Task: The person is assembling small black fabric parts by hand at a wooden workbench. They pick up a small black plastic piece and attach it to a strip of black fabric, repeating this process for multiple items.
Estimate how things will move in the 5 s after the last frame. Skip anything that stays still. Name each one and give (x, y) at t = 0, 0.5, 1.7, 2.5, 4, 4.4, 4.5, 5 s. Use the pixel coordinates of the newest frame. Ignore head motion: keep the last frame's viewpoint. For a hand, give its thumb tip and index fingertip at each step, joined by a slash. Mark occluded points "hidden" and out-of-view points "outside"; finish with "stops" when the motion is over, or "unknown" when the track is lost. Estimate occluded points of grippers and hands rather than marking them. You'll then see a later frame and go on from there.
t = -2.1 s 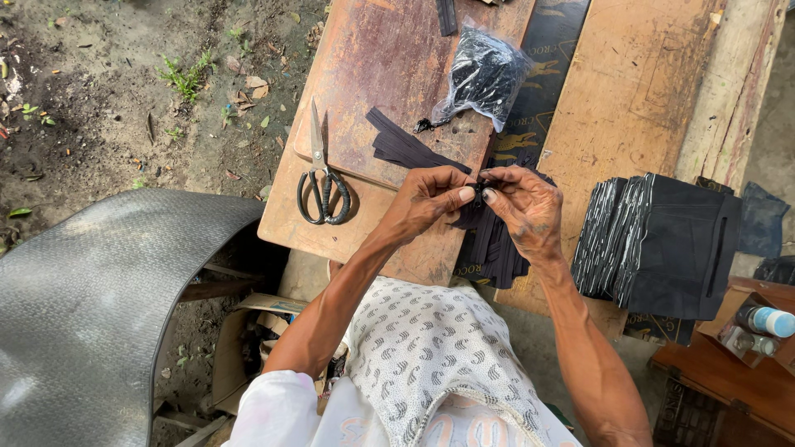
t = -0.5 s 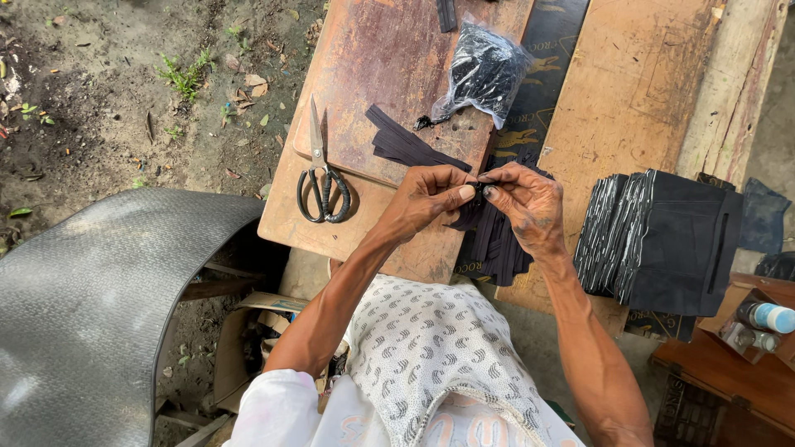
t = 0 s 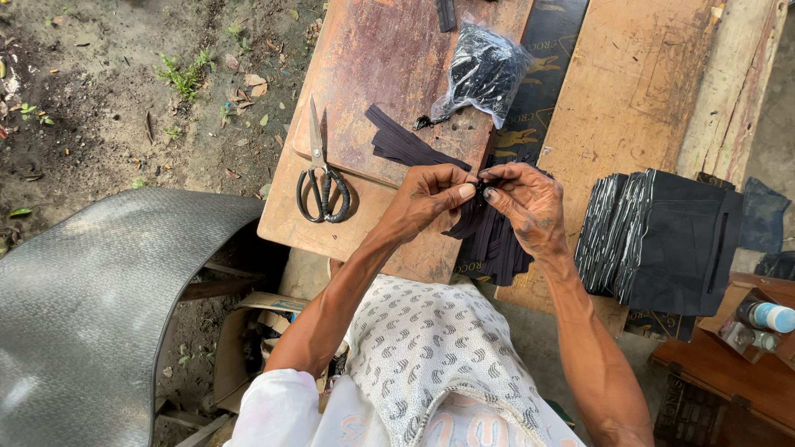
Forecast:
black zipper strip: (472, 216) (472, 217) (477, 214) (473, 199) (480, 199) (477, 200) (479, 206) (474, 217)
small black zipper slider: (481, 186) (481, 187) (488, 188) (487, 190) (490, 191) (518, 174) (507, 179) (496, 186)
left hand: (470, 190)/(473, 191) (471, 188)/(472, 190) (477, 184)/(476, 192) (469, 176)/(473, 180) (483, 202)/(483, 183) (481, 191)/(483, 195) stops
right hand: (490, 195)/(490, 177) (489, 195)/(487, 179) (491, 193)/(498, 185) (472, 207)/(488, 185) (492, 192)/(495, 184) (521, 174)/(523, 166) (513, 179)/(512, 170) (505, 186)/(502, 176)

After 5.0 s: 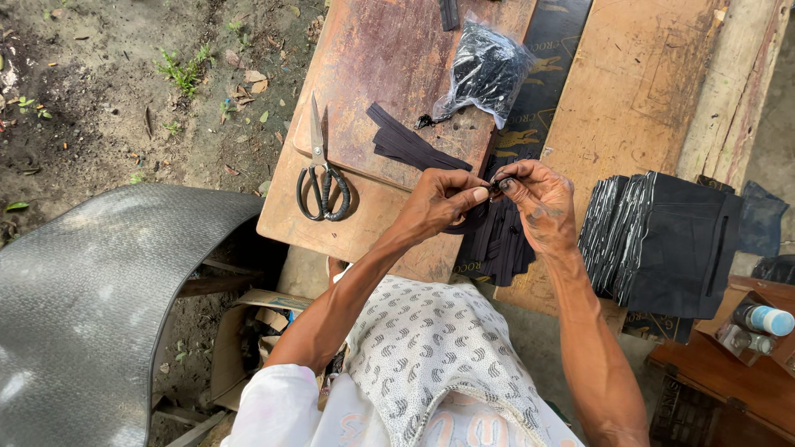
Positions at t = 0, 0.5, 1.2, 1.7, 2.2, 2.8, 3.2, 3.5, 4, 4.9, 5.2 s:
small black zipper slider: (498, 185) (493, 185) (481, 175) (481, 175) (485, 189) (489, 184) stops
left hand: (487, 192)/(492, 194) (484, 189)/(486, 191) (476, 175)/(471, 187) (479, 183)/(475, 192) (482, 187)/(478, 194) (482, 186)/(484, 190) stops
right hand: (507, 185)/(505, 175) (499, 187)/(497, 178) (495, 189)/(508, 158) (493, 195)/(509, 157) (491, 204)/(490, 191) (498, 192)/(499, 175) (498, 193)/(499, 177) (498, 192)/(499, 178) (500, 192)/(503, 174) (496, 187)/(500, 179) (496, 194)/(504, 185)

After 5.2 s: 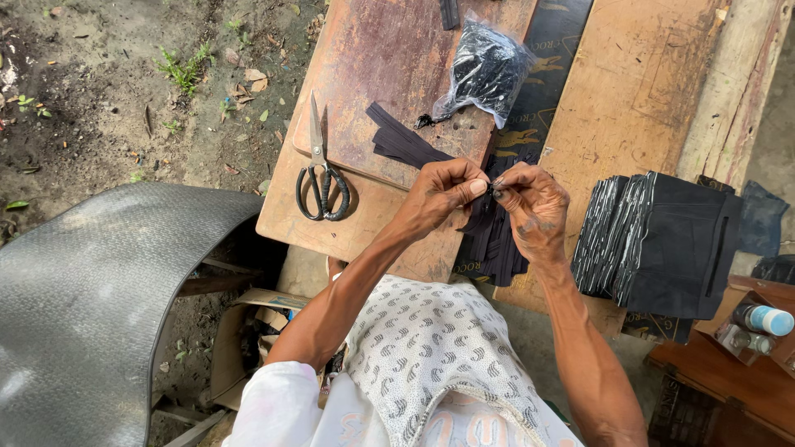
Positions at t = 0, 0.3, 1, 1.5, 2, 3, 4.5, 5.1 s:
black zipper strip: (481, 211) (480, 210) (486, 204) (478, 198) (470, 209) (504, 213) hidden hidden
small black zipper slider: (493, 189) (493, 188) (496, 185) (482, 186) (484, 190) (505, 200) hidden hidden
black zipper strip: hidden hidden hidden hidden hidden hidden (451, 224) (466, 196)
left hand: (483, 185)/(482, 189) (483, 185)/(482, 190) (481, 174)/(479, 192) (478, 160)/(462, 180) (476, 159)/(465, 183) (448, 159)/(448, 152) (465, 195)/(472, 196) (470, 183)/(470, 170)
right hand: (496, 194)/(503, 186) (496, 195)/(503, 184) (499, 187)/(521, 169) (489, 192)/(489, 180) (485, 188)/(489, 188) (540, 215)/(545, 204) (486, 180)/(482, 150) (482, 179)/(484, 171)

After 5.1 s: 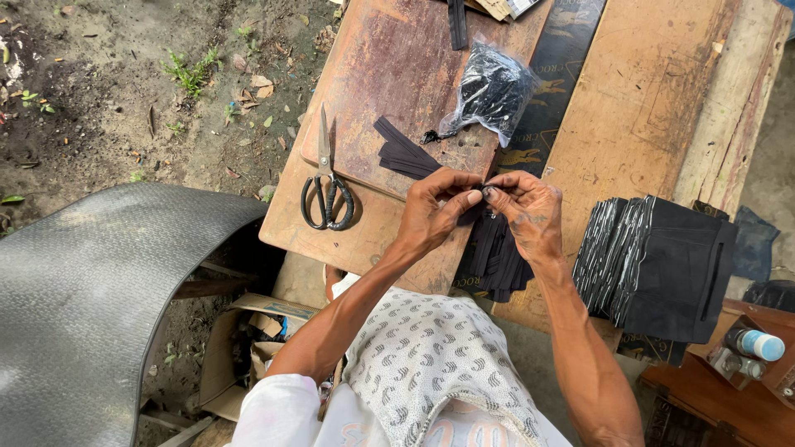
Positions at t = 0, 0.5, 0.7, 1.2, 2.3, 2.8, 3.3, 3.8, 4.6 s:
black zipper strip: (473, 209) (470, 209) (466, 205) (424, 209) (406, 207) (455, 221) (467, 239) (462, 247) (474, 229)
small black zipper slider: hidden hidden hidden hidden (454, 151) (475, 187) (493, 208) (491, 214) (475, 197)
left hand: (477, 196)/(478, 183) (473, 187)/(471, 188) (468, 179)/(467, 180) (422, 204)/(421, 199) (406, 195)/(408, 195) (463, 193)/(465, 194) (481, 209)/(481, 215) (483, 213)/(482, 218) (468, 202)/(469, 211)
right hand: (489, 192)/(491, 184) (486, 190)/(484, 186) (490, 182)/(485, 179) (451, 168)/(447, 163) (452, 157)/(451, 149) (487, 189)/(487, 179) (506, 210)/(503, 198) (499, 217)/(499, 205) (499, 224)/(509, 188)

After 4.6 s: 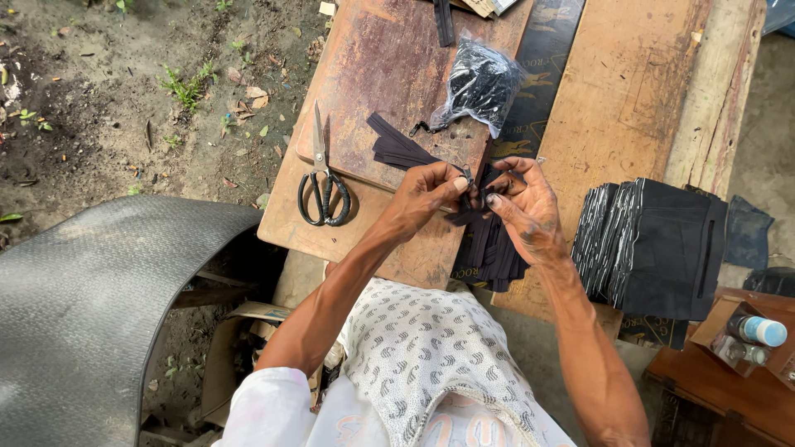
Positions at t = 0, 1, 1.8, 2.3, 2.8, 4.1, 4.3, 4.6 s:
small black zipper slider: (468, 178) (482, 188) stops
left hand: (462, 182)/(464, 192) (475, 190)/(473, 195) stops
right hand: (493, 201)/(502, 166) (489, 201)/(488, 189) (493, 200)/(492, 183) stops

